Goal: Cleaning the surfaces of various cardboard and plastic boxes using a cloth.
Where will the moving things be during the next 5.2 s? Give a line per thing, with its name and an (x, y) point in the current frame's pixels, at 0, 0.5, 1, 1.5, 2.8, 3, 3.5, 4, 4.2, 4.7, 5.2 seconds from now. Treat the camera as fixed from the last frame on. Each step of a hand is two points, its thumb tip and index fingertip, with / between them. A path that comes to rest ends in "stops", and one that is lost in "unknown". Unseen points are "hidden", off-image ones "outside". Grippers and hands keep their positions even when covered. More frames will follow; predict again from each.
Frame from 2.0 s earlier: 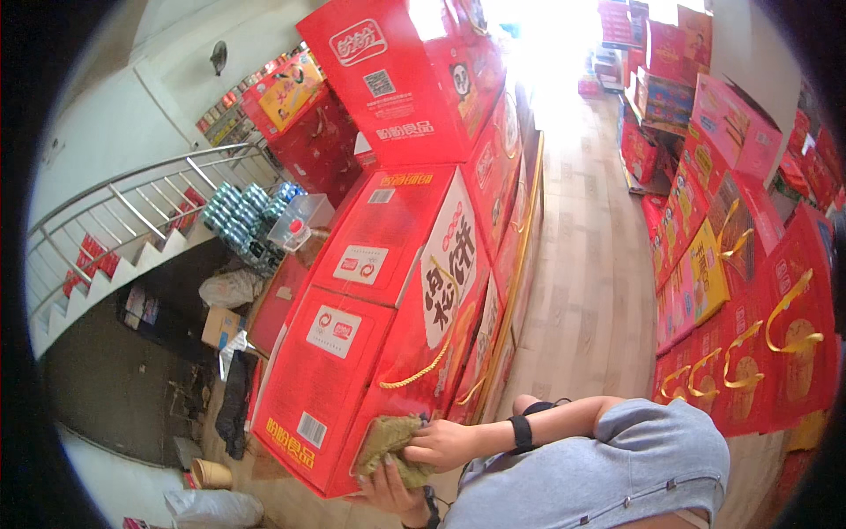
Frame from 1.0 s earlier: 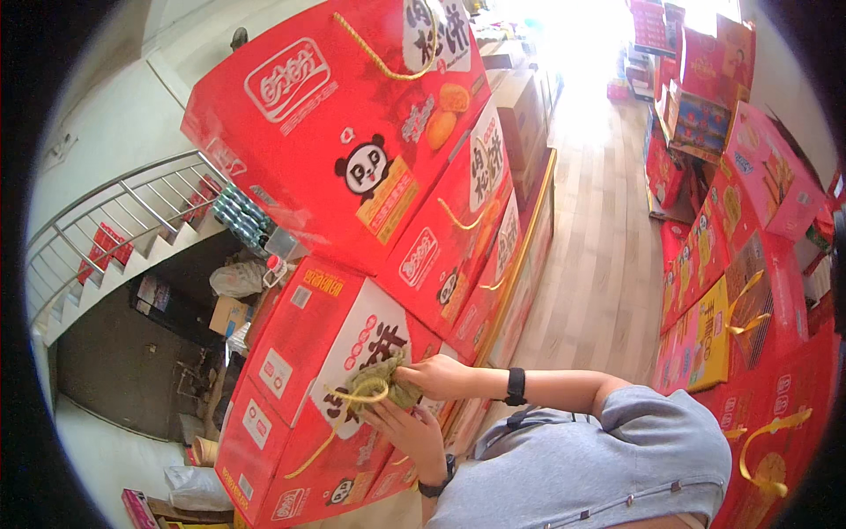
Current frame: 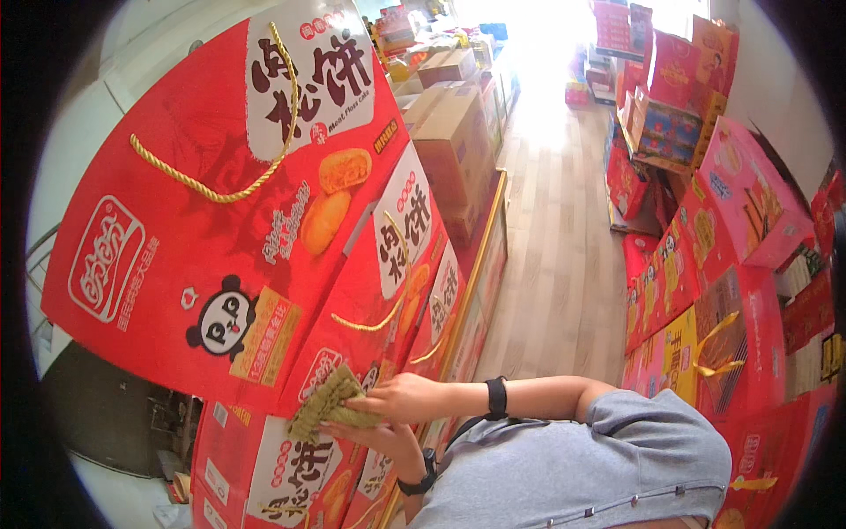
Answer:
olive green cleaning cloth: (328, 403) (353, 340) (379, 313) (386, 318) (422, 294) (423, 295) (422, 292) (423, 292) (426, 291) (406, 292) (412, 236)
left hand: (393, 399)/(324, 421) (405, 343)/(345, 354) (429, 329)/(370, 326) (419, 333)/(379, 327) (443, 326)/(429, 299) (443, 329)/(429, 301) (439, 327)/(428, 301) (442, 327)/(429, 301) (441, 326)/(431, 299) (439, 321)/(423, 293) (440, 275)/(425, 242)
right hand: (384, 413)/(346, 398) (407, 357)/(367, 335) (420, 340)/(390, 304) (410, 337)/(395, 309) (429, 327)/(425, 310) (424, 328)/(420, 313) (424, 328)/(421, 301) (423, 329)/(421, 312) (423, 327)/(422, 313) (418, 316)/(406, 282) (414, 267)/(409, 229)

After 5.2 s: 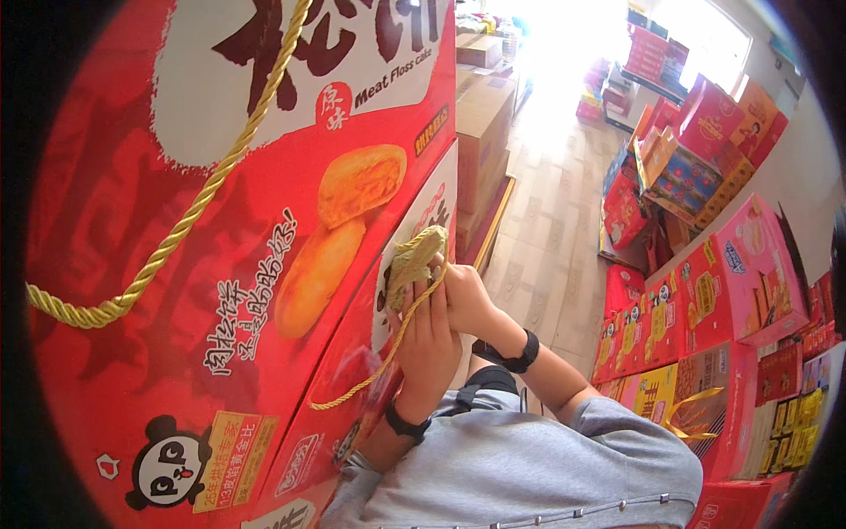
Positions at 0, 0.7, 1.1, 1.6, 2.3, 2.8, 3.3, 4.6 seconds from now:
olive green cleaning cloth: (416, 262) (440, 293) (442, 271) (446, 307) (440, 277) (442, 289) (433, 296) (416, 347)
left hand: (445, 317)/(434, 276) (459, 342)/(444, 304) (459, 331)/(444, 289) (456, 350)/(443, 317) (465, 340)/(448, 297) (465, 339)/(448, 299) (453, 340)/(441, 302) (448, 392)/(426, 356)
right hand: (413, 301)/(414, 251) (434, 330)/(431, 309) (425, 310)/(426, 285) (433, 342)/(432, 330) (439, 307)/(432, 296) (427, 320)/(422, 307) (424, 324)/(419, 311) (430, 376)/(426, 369)

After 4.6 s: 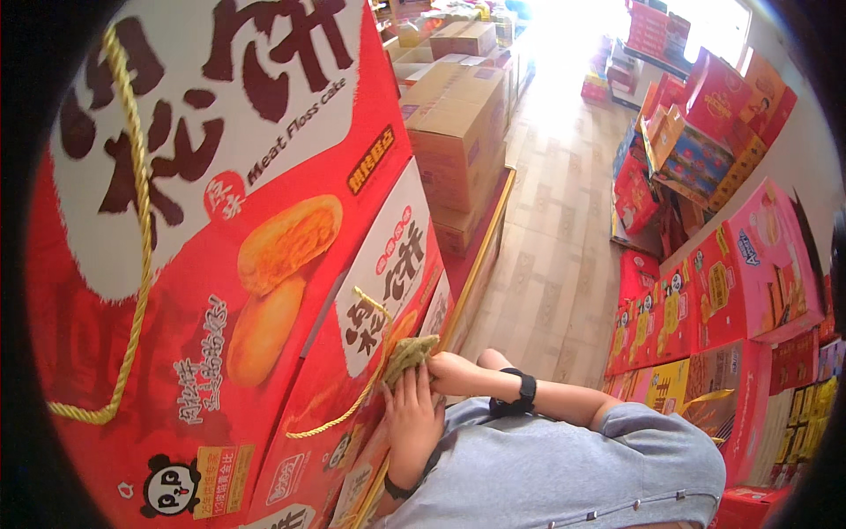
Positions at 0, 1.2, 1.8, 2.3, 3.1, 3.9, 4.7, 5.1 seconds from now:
olive green cleaning cloth: (410, 356) (429, 150) (445, 137) (471, 97) (474, 93) (482, 110) (463, 103) (434, 138)
left hand: (441, 400)/(418, 366) (445, 186)/(433, 160) (464, 162)/(448, 140) (496, 120)/(478, 98) (499, 107)/(480, 92) (507, 126)/(489, 113) (491, 115)/(471, 106) (468, 156)/(444, 144)
right hand: (425, 383)/(422, 376) (449, 177)/(429, 152) (470, 154)/(445, 139) (499, 106)/(477, 97) (497, 90)/(478, 87) (503, 106)/(487, 102) (486, 108)/(470, 100) (462, 146)/(444, 136)

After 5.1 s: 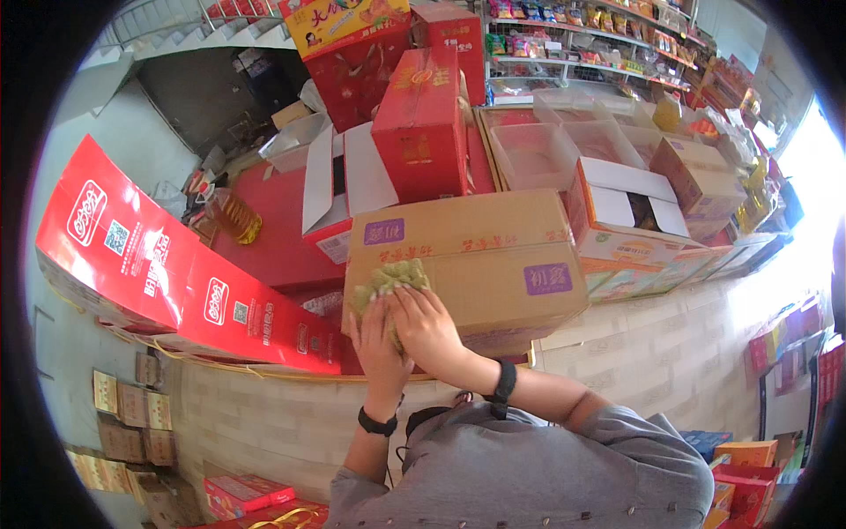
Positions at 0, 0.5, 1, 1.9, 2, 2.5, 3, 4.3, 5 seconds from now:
olive green cleaning cloth: (391, 287) (370, 313) (419, 355) (565, 284) (569, 286) (570, 289) (551, 322) (433, 290) (567, 276)
left hand: (410, 335)/(391, 303) (392, 345)/(376, 332) (411, 379)/(421, 363) (561, 318)/(580, 294) (562, 320)/(582, 296) (561, 327)/(581, 301) (531, 354)/(545, 329) (420, 334)/(420, 298) (549, 323)/(556, 278)
right hand: (401, 326)/(395, 298) (394, 360)/(378, 335) (442, 381)/(426, 362) (569, 330)/(588, 299) (571, 332)/(591, 301) (575, 342)/(588, 308) (543, 358)/(548, 335) (444, 340)/(426, 306) (566, 326)/(567, 290)

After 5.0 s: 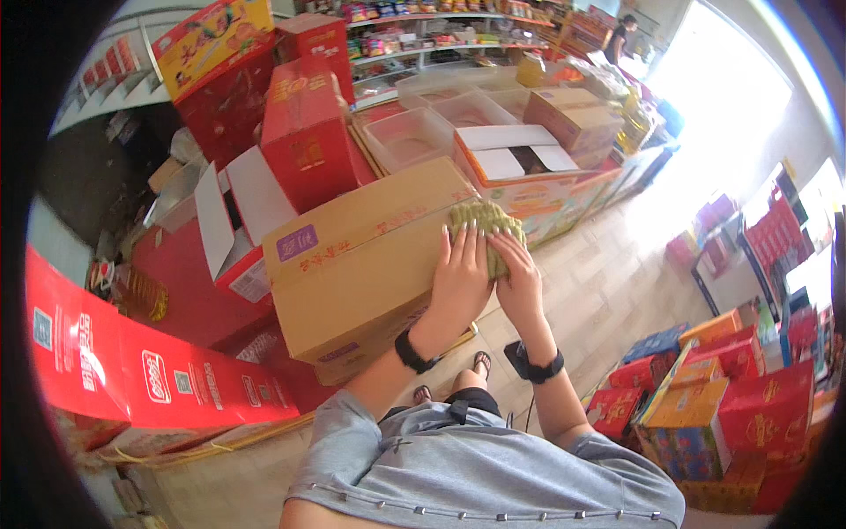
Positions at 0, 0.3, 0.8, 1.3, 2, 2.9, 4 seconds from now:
olive green cleaning cloth: (485, 230) (401, 284) (323, 272) (450, 215) (477, 253) (596, 304) (572, 140)
left hand: (483, 279)/(476, 235) (404, 351)/(386, 302) (349, 334)/(311, 288) (459, 278)/(436, 222) (471, 301)/(467, 258) (598, 307)/(595, 299) (533, 190)/(533, 172)
right hand: (501, 275)/(490, 241) (413, 348)/(398, 300) (341, 322)/(321, 278) (460, 268)/(450, 220) (488, 317)/(478, 278) (602, 300)/(600, 301) (588, 146)/(579, 132)

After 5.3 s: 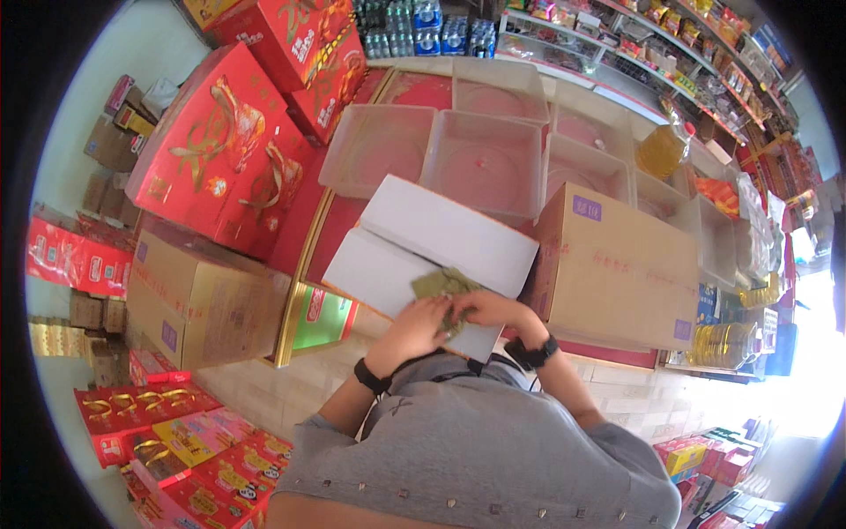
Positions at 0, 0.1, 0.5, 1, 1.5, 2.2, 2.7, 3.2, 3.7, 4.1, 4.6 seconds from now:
olive green cleaning cloth: (447, 292) (456, 295) (444, 293) (379, 277) (359, 263) (478, 299) (493, 298) (487, 303) (489, 316) (494, 333) (491, 341)
left hand: (441, 331)/(444, 301) (450, 333)/(457, 302) (425, 319)/(438, 301) (351, 302)/(368, 283) (354, 321)/(351, 274) (454, 353)/(473, 308) (473, 355)/(494, 300) (467, 359)/(488, 307) (472, 339)/(487, 315) (480, 350)/(495, 339) (471, 364)/(491, 351)
right hand: (469, 321)/(451, 319) (477, 327)/(458, 324) (451, 331)/(431, 327) (375, 328)/(359, 312) (361, 312)/(352, 301) (466, 350)/(453, 330) (480, 339)/(473, 315) (474, 348)/(469, 324) (482, 360)/(481, 340) (491, 360)/(495, 344) (487, 373)/(489, 358)

